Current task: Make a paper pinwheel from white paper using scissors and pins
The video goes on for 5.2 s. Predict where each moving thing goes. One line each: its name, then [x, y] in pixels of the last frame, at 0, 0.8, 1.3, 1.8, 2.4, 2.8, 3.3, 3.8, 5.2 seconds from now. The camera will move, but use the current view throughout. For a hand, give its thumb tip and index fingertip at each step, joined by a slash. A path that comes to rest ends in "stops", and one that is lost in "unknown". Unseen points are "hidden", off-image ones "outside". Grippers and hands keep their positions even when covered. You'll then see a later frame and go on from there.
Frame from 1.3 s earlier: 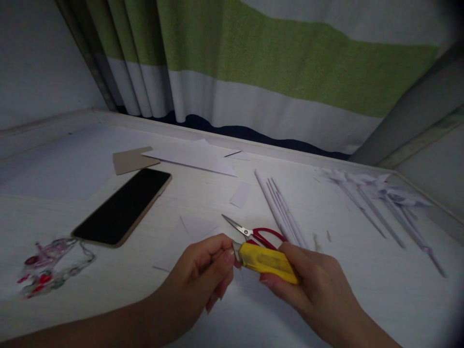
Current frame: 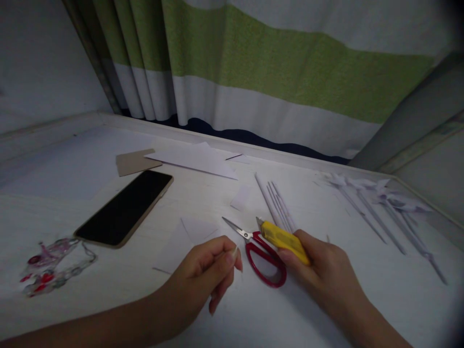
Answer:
yellow utility knife: [285, 241] [304, 226] [276, 270] [284, 244] [276, 276] [277, 279] [310, 234] [288, 260] [283, 272]
small thin wooden pin: [236, 250] [245, 275] [239, 260] [254, 298] [239, 265] [239, 271] [244, 280] [240, 263] [245, 258]
left hand: [237, 251]/[237, 273] [243, 271]/[235, 300] [242, 262]/[237, 287] [249, 282]/[236, 314] [246, 270]/[239, 296] [246, 275]/[238, 302] [253, 290]/[233, 323] [243, 265]/[236, 292] [246, 266]/[240, 281]
right hand: [279, 249]/[292, 260] [290, 237]/[306, 250] [270, 291]/[284, 274] [282, 263]/[294, 260] [273, 296]/[283, 281] [276, 304]/[288, 287] [294, 245]/[309, 253] [282, 274]/[291, 270] [267, 299]/[280, 287]

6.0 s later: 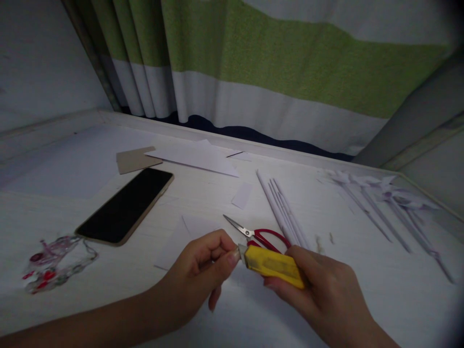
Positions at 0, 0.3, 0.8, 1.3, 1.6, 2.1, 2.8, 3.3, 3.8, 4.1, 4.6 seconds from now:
yellow utility knife: [274, 265] [274, 265] [301, 215] [306, 216] [308, 212] [317, 208] [323, 219] stops
small thin wooden pin: [239, 249] [239, 249] [238, 251] [235, 254] [235, 254] [238, 256] [254, 282] [262, 288] [261, 291] [261, 293] [262, 301]
left hand: [242, 254]/[233, 270] [243, 259]/[237, 274] [241, 256]/[231, 271] [240, 257]/[228, 266] [240, 260]/[229, 266] [238, 257]/[233, 273] [252, 283]/[241, 304] [252, 291]/[245, 310] [247, 294]/[243, 313] [248, 296]/[245, 313] [243, 305]/[246, 320]
right hand: [268, 283]/[283, 271] [276, 269]/[292, 265] [298, 225]/[309, 226] [307, 223]/[316, 225] [310, 219]/[317, 223] [319, 213]/[318, 210] [261, 294]/[254, 288] [274, 288]/[271, 294] [277, 294]/[270, 286] [277, 297]/[266, 290] [281, 297]/[270, 303]

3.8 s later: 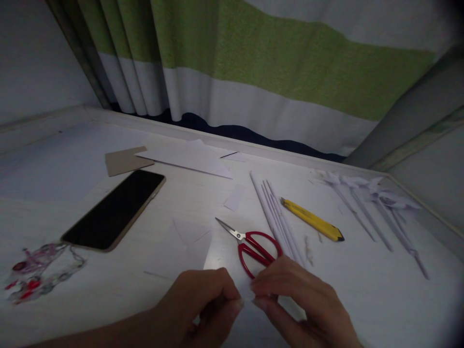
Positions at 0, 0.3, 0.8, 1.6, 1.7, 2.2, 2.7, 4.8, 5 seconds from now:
small thin wooden pin: [246, 299] [246, 301] [246, 310] [261, 299] [261, 286] [224, 287] hidden hidden [184, 303]
white paper square with diagonal cuts: [181, 247] [181, 247] [181, 247] [181, 247] [181, 247] [180, 251] [187, 290] [165, 297] [164, 298]
left hand: [232, 302]/[229, 320] [233, 304]/[230, 321] [229, 313]/[231, 327] [238, 335]/[240, 305] [214, 320]/[218, 289] [183, 286]/[192, 279] [193, 284]/[207, 280] [182, 303]/[185, 318] [180, 302]/[185, 319]
right hand: [262, 301]/[254, 295] [262, 303]/[250, 300] [265, 304]/[252, 313] [266, 298]/[267, 301] [266, 282]/[267, 285] [231, 294]/[223, 291] [212, 294]/[202, 283] unknown

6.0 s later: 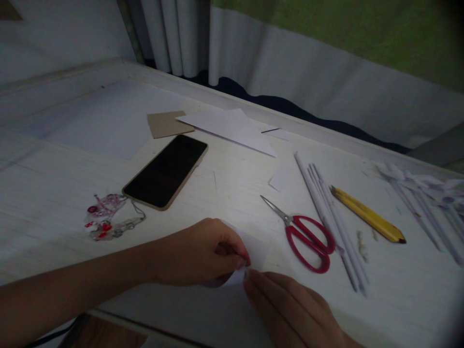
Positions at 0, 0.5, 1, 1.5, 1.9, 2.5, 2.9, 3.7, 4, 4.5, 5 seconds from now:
small thin wooden pin: [247, 270] hidden hidden hidden [244, 271] [241, 291] [240, 294] [234, 288] [237, 288] [238, 290] [240, 291]
white paper square with diagonal cuts: [244, 267] [242, 268] [244, 266] [247, 258] [241, 268] [248, 272] [245, 276] [244, 271] [245, 272] [240, 275] [239, 279]
left hand: [247, 265]/[248, 280] [240, 261]/[245, 277] [239, 260]/[245, 278] [239, 260]/[243, 278] [241, 257]/[249, 277] [249, 337]/[246, 282] [250, 342]/[243, 287] [245, 327]/[236, 280] [243, 330]/[246, 269] [246, 331]/[239, 277] [248, 327]/[241, 279]
right hand: [272, 308]/[247, 294] [274, 307]/[246, 289] [268, 310]/[243, 287] [268, 305]/[244, 283] [273, 311]/[251, 286] [250, 319]/[263, 254] [244, 300]/[243, 258] [245, 297]/[249, 263] [245, 296]/[250, 264] [249, 294]/[241, 290] [246, 289]/[242, 287]

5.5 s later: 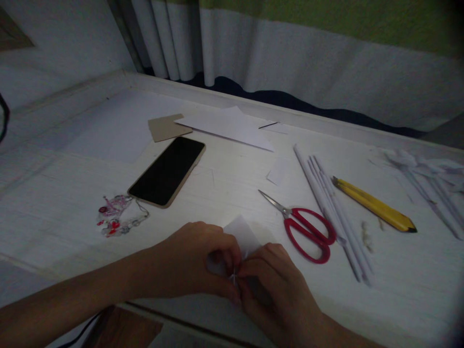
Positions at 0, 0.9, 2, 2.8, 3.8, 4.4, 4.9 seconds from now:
small thin wooden pin: [234, 277] [226, 289] [235, 285] [240, 283] hidden hidden hidden
white paper square with diagonal cuts: [237, 261] [238, 274] [248, 283] [248, 287] [249, 281] [250, 282] [253, 281]
left hand: [243, 302]/[235, 271] [222, 315]/[233, 287] [236, 309]/[244, 288] [236, 306]/[245, 286] [231, 315]/[243, 297] [235, 315]/[243, 297] [237, 318]/[247, 299]
right hand: [243, 283]/[237, 283] [264, 309]/[253, 289] [274, 328]/[257, 303] [264, 309]/[246, 307] [256, 277]/[246, 276] [252, 287]/[244, 275] [257, 276]/[250, 274]

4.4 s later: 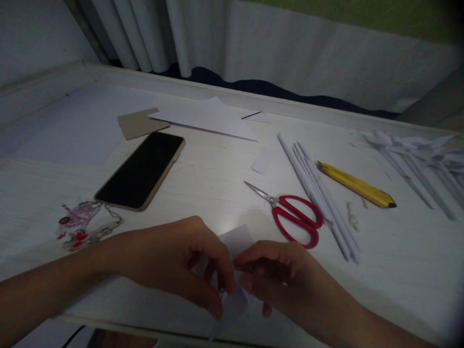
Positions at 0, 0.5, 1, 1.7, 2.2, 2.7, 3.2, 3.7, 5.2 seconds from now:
small thin wooden pin: hidden hidden hidden [234, 277] [235, 276] [235, 272] hidden hidden [224, 279]
white paper square with diagonal cuts: [236, 280] [240, 278] [239, 271] [236, 268] [233, 266] [232, 265] [231, 261] [234, 262] [229, 270]
left hand: [219, 321]/[229, 298] [221, 324]/[234, 300] [227, 313]/[233, 290] [234, 313]/[234, 258] [237, 306]/[235, 265] [240, 300]/[239, 259] [237, 298]/[238, 259] [234, 294]/[239, 262] [233, 263]/[236, 272]
right hand: [239, 285]/[231, 273] [244, 273]/[237, 271] [249, 270]/[233, 266] [246, 270]/[233, 265] [245, 272]/[234, 264] [246, 270]/[238, 263] [249, 297]/[236, 273] [235, 302]/[227, 284] [229, 303]/[212, 294]

